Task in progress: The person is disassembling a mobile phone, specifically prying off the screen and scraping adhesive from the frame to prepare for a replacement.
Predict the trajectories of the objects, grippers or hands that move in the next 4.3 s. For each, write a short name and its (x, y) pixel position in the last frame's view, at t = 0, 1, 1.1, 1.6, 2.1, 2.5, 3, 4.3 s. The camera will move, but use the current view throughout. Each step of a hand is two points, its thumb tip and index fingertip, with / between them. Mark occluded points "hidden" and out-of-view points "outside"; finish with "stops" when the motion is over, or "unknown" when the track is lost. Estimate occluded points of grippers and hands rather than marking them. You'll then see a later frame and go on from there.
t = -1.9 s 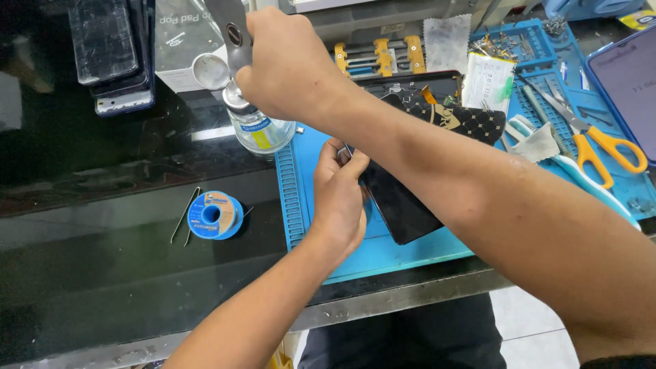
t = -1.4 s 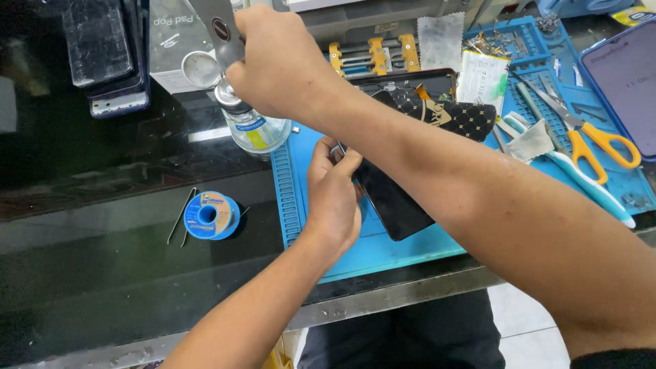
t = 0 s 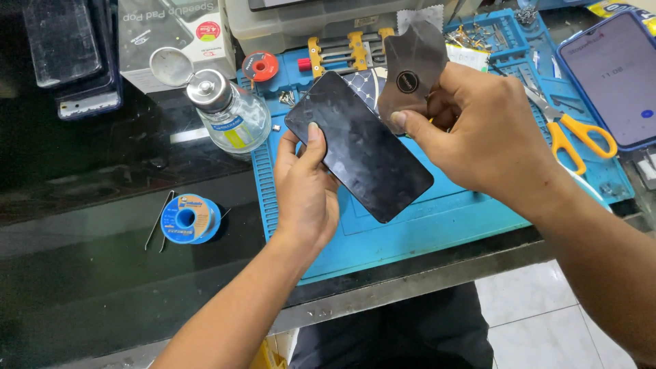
cracked phone screen: (359, 147) (332, 129) (332, 128) (355, 136) (369, 141) stops
flat metal pry tool: (410, 78) (442, 154) (455, 156) (452, 145) (449, 129) stops
black and gold patterned card: (365, 88) (401, 105) (412, 113) (427, 132) (439, 151) (436, 160) (434, 166) (423, 186)
left hand: (312, 126)/(314, 123) (292, 114)/(290, 92) (296, 113)/(295, 91) (327, 123)/(325, 97) (344, 126)/(340, 96) (345, 126)/(342, 98) (344, 125)/(343, 97) (341, 125)/(329, 95)
right hand: (403, 119)/(408, 104) (444, 169)/(448, 145) (461, 143)/(456, 115) (412, 133)/(417, 137) (418, 147)/(436, 156) (415, 153)/(437, 162) (411, 160)/(433, 167) (401, 195)/(436, 201)

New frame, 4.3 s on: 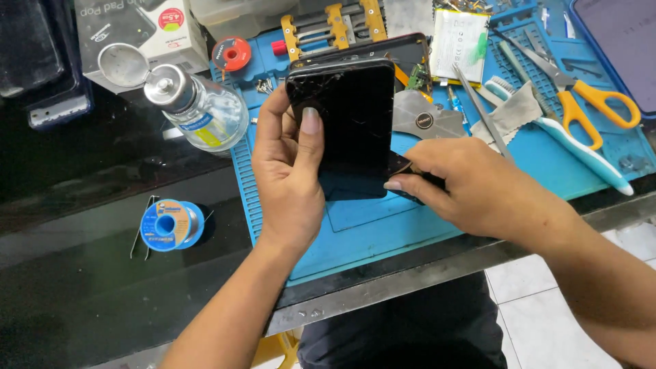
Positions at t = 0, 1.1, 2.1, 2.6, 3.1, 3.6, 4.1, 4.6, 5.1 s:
cracked phone screen: (346, 133) (281, 183) (306, 178) (305, 183) (304, 182) (310, 182) (305, 188) (298, 192) (309, 184)
phone midframe: hidden (300, 162) (325, 155) (331, 160) (332, 161) (347, 165) (342, 154) (338, 158) (356, 145)
black and gold patterned card: (412, 176) (480, 160) (452, 131) stops
left hand: (312, 116)/(298, 81) (264, 154)/(250, 50) (295, 165)/(269, 53) (290, 165)/(268, 52) (286, 166)/(270, 51) (282, 135)/(306, 62) (273, 133)/(309, 67) (257, 149)/(299, 59) (259, 149)/(303, 52)
right hand: (391, 185)/(430, 189) (471, 171)/(484, 117) (379, 258)/(367, 122) (385, 262)/(366, 121) (389, 266)/(375, 117) (384, 269)/(354, 117) (375, 256)/(347, 130) (379, 284)/(352, 128) (407, 282)/(360, 137)

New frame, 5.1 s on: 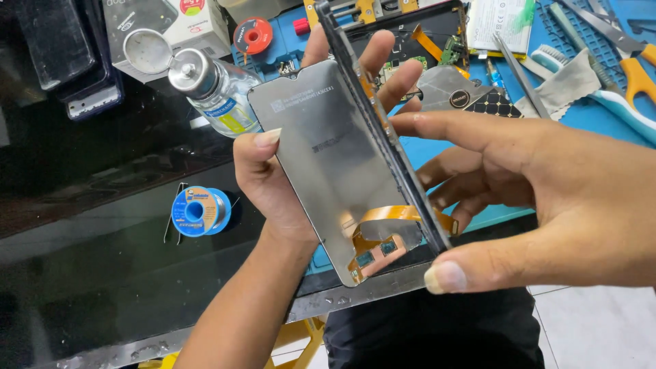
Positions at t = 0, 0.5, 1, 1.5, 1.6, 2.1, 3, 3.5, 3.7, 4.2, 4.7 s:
cracked phone screen: (330, 172) (335, 162) (347, 156) (348, 149) (350, 150) (328, 151) (357, 156) (369, 156) (373, 160) (376, 161) (378, 160)
phone midframe: (381, 128) (399, 127) (389, 145) (507, 108) (520, 107) (551, 76) (430, 205) (416, 220) stops
left hand: (278, 135)/(323, 30) (289, 125)/(315, 35) (327, 118)/(353, 59) (320, 127)/(324, 27) (318, 125)/(327, 29) (283, 125)/(319, 41) (397, 186)/(337, 62) (398, 190)/(343, 69) (401, 193)/(351, 75) stops
right hand: (437, 277)/(385, 120) (459, 225)/(396, 136) (436, 246)/(408, 109) (501, 236)/(474, 121) (511, 230)/(476, 138) (605, 176)/(488, 100) (430, 195)/(414, 169) (446, 174)/(434, 133) (449, 170)/(440, 122) (424, 178)/(425, 131) (422, 175)/(422, 131)

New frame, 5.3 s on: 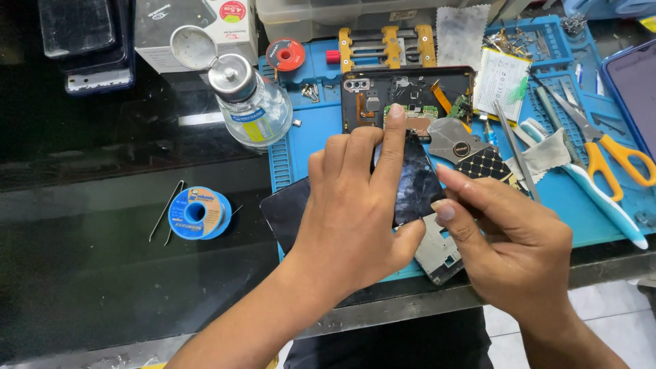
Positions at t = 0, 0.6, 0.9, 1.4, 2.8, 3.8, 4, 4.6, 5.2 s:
cracked phone screen: (400, 189) (403, 188) (402, 188) (405, 188) (353, 172) (354, 174) (350, 173) (346, 170) (336, 162)
left hand: (417, 221)/(396, 111) (417, 220)/(399, 112) (418, 220)/(397, 112) (422, 221)/(403, 114) (332, 117)/(378, 77) (327, 138)/(378, 79) (325, 138)/(377, 79) (325, 118)/(366, 68) (311, 129)/(306, 80)
right hand: (442, 207)/(446, 171) (441, 208)/(446, 173) (440, 209)/(449, 177) (444, 213)/(457, 164) (425, 235)/(423, 204) (419, 220)/(412, 209) (430, 224)/(419, 209) (439, 198)/(434, 193) (369, 223)/(378, 228)

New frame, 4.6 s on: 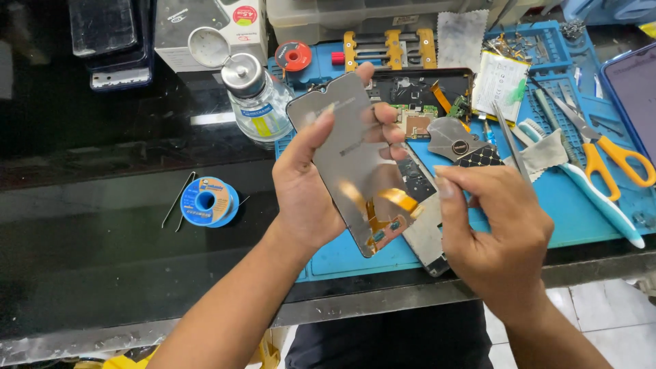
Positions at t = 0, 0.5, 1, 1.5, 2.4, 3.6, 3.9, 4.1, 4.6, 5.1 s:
cracked phone screen: (351, 164) (342, 157) (334, 165) (334, 166) (390, 117) (400, 127) (403, 129) (405, 130) (394, 125) (404, 139)
left hand: (332, 115)/(371, 71) (319, 126)/(315, 81) (282, 113)/(306, 76) (288, 120)/(303, 74) (382, 135)/(296, 60) (390, 142)/(319, 54) (390, 142)/(323, 53) (390, 143)/(325, 55) (381, 134)/(318, 48) (412, 154)/(333, 53)
right hand: (439, 194)/(434, 188) (372, 215)/(380, 220) (383, 277)/(387, 270) (363, 290)/(368, 242) (464, 202)/(486, 154) (463, 196)/(464, 189) (469, 198)/(465, 197) (473, 201)/(469, 199) (491, 205)/(483, 232) (449, 193)/(470, 154)

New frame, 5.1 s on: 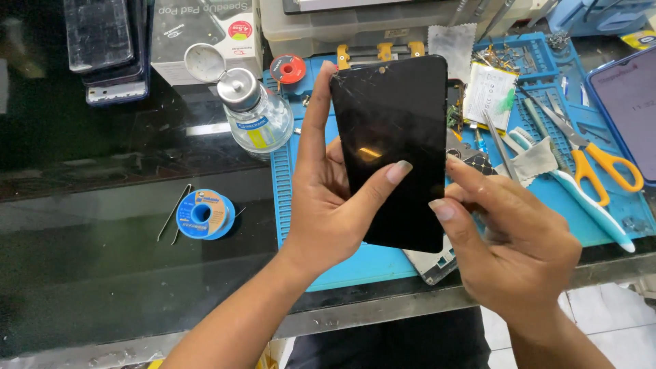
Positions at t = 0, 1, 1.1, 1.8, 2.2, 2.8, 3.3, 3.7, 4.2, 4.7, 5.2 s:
cracked phone screen: (395, 152) (415, 170) (416, 172) (403, 163) (393, 159) (385, 113) (411, 135) (432, 148) (439, 142) (436, 144) (430, 153)
left hand: (402, 167)/(324, 69) (421, 181)/(363, 88) (421, 182)/(365, 88) (410, 172)/(354, 83) (403, 166)/(346, 81) (389, 99)/(326, 14) (416, 134)/(362, 54) (402, 136)/(381, 73) (397, 124)/(397, 94) (396, 125)/(402, 104) (391, 126)/(402, 123)
right hand: (440, 203)/(460, 164) (502, 126)/(483, 119) (488, 126)/(482, 114) (467, 135)/(460, 131) (456, 127)/(450, 126) (461, 71)/(451, 102) (460, 87)/(441, 83) (470, 88)/(460, 97) (482, 81)/(472, 86) (470, 85)/(461, 90) (462, 87)/(451, 94)

